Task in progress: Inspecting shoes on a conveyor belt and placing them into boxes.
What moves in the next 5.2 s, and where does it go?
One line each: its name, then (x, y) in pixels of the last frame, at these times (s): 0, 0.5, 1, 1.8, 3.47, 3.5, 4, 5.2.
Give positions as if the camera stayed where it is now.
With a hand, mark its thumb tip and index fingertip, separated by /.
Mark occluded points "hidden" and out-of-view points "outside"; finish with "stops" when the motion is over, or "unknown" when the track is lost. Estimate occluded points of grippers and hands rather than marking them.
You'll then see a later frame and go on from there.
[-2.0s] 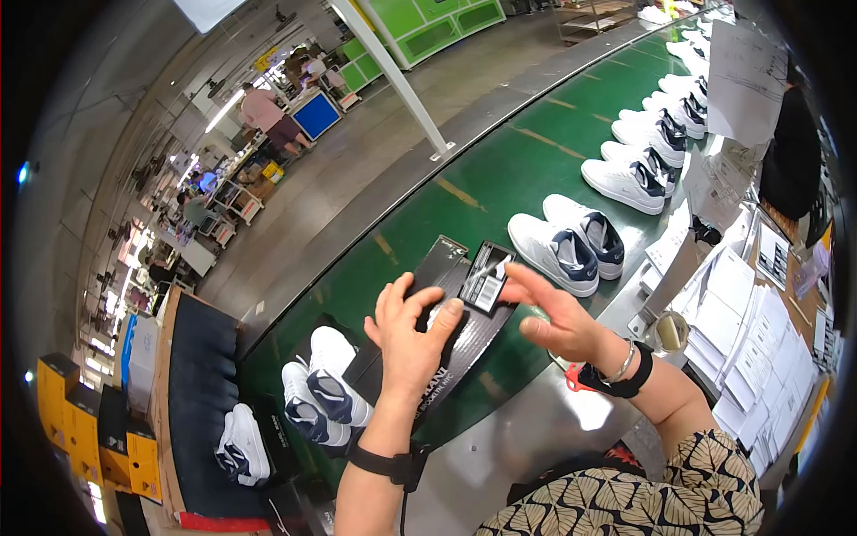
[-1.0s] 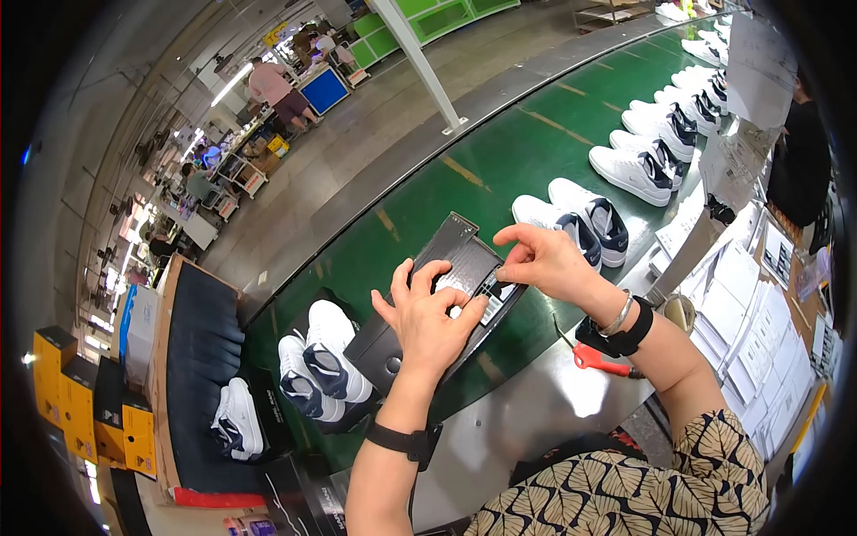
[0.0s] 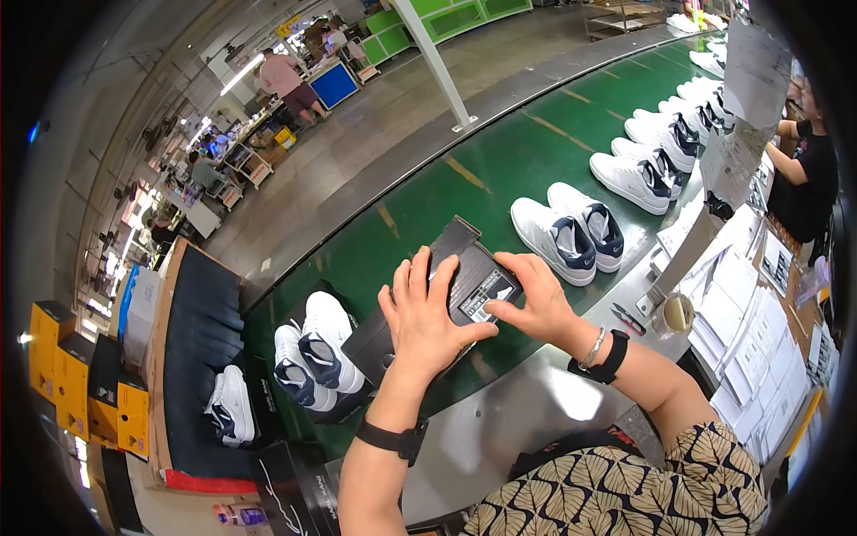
black shoe box: (431, 308) (382, 313) (336, 320) stops
black shoe box: (297, 490) (297, 490) (297, 490) (297, 490) (294, 519) (295, 517) (358, 455) (571, 107)
pair of white and navy sneakers: (568, 232) (564, 234) (559, 237) (376, 283) (339, 325) stops
black and white barcode label: (487, 296) (378, 263) (426, 308) hidden hidden hidden hidden hidden
left hand: (490, 327)/(453, 263) (329, 270)/(313, 259) (368, 375)/(358, 364) (380, 443)/(360, 440) (397, 521)/(372, 510) (397, 522)/(370, 510) outside/(272, 530) (444, 236)/(440, 214)
right hand: (500, 283)/(504, 250) (591, 274)/(587, 262) (595, 265)/(586, 262) (420, 285)/(408, 283) (522, 371)/(518, 370) (525, 371)/(521, 371) (537, 370)/(531, 371) (636, 204)/(633, 204)

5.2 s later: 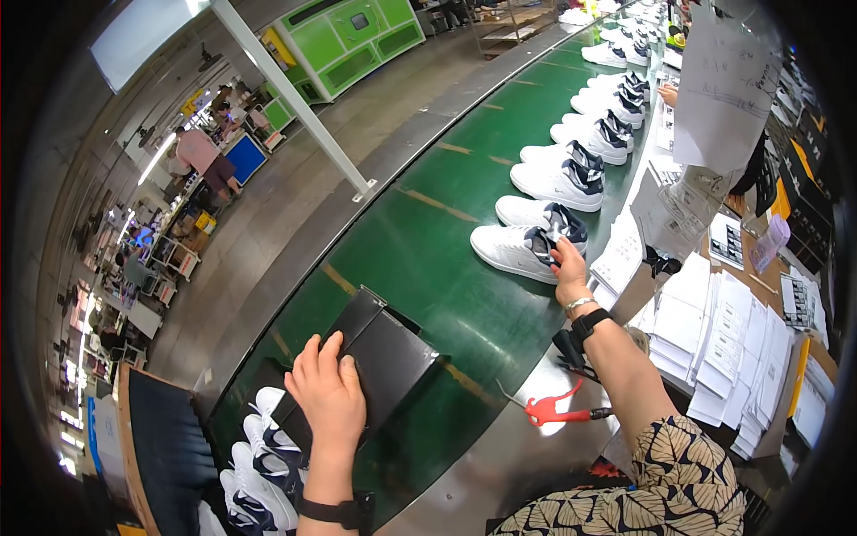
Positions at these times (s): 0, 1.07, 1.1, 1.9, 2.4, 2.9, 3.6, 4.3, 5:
black shoe box: (364, 373) (373, 413) (372, 415) (355, 418) (355, 419) (353, 424) (390, 451) (352, 411) (348, 423)
pair of white and navy sneakers: (277, 431) (277, 431) (277, 431) (277, 431) (277, 431) (277, 431) (277, 431) (277, 431) (358, 372)
pair of white and navy sneakers: (529, 239) (529, 239) (529, 239) (529, 239) (529, 239) (529, 239) (529, 239) (504, 277) (352, 376)
black and white barcode label: (556, 237) (428, 394) (427, 395) (399, 409) (407, 409) (400, 415) (425, 462) hidden hidden
left hand: (346, 362)/(335, 339) (415, 412)/(399, 418) (416, 413)/(399, 419) (388, 416)/(375, 427) (397, 423)/(378, 434) (388, 427)/(364, 444) (404, 465)/(358, 432) (408, 472)/(380, 458) (448, 514)/(434, 511)
right hand: (558, 240)/(554, 238) (433, 371)/(418, 340) (432, 371)/(419, 340) (399, 386)/(390, 352) (412, 388)/(403, 354) (417, 411)/(406, 367) (450, 353)/(448, 331) (550, 292)/(537, 291) (387, 395)/(375, 386)

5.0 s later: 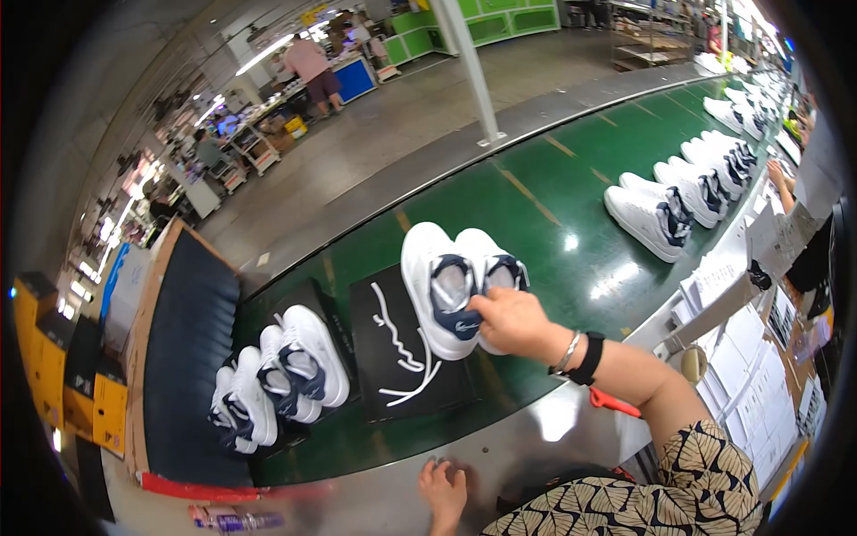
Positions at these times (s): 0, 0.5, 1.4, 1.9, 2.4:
pair of white and navy sneakers: (462, 289) (382, 344) (392, 341) stops
pair of white and navy sneakers: (462, 288) (384, 342) (392, 341) stops
small black thread snips: (644, 365) (644, 365) (548, 302) (349, 312) (348, 312)
left hand: (461, 473)/(447, 465) (464, 490)/(444, 482) (422, 459)/(402, 456) (429, 457)/(418, 454) (435, 456)/(425, 453)
right hand: (484, 321)/(475, 308) (435, 375)/(417, 363) (562, 306)/(558, 296) (373, 306)/(391, 298) (372, 307)/(389, 299)

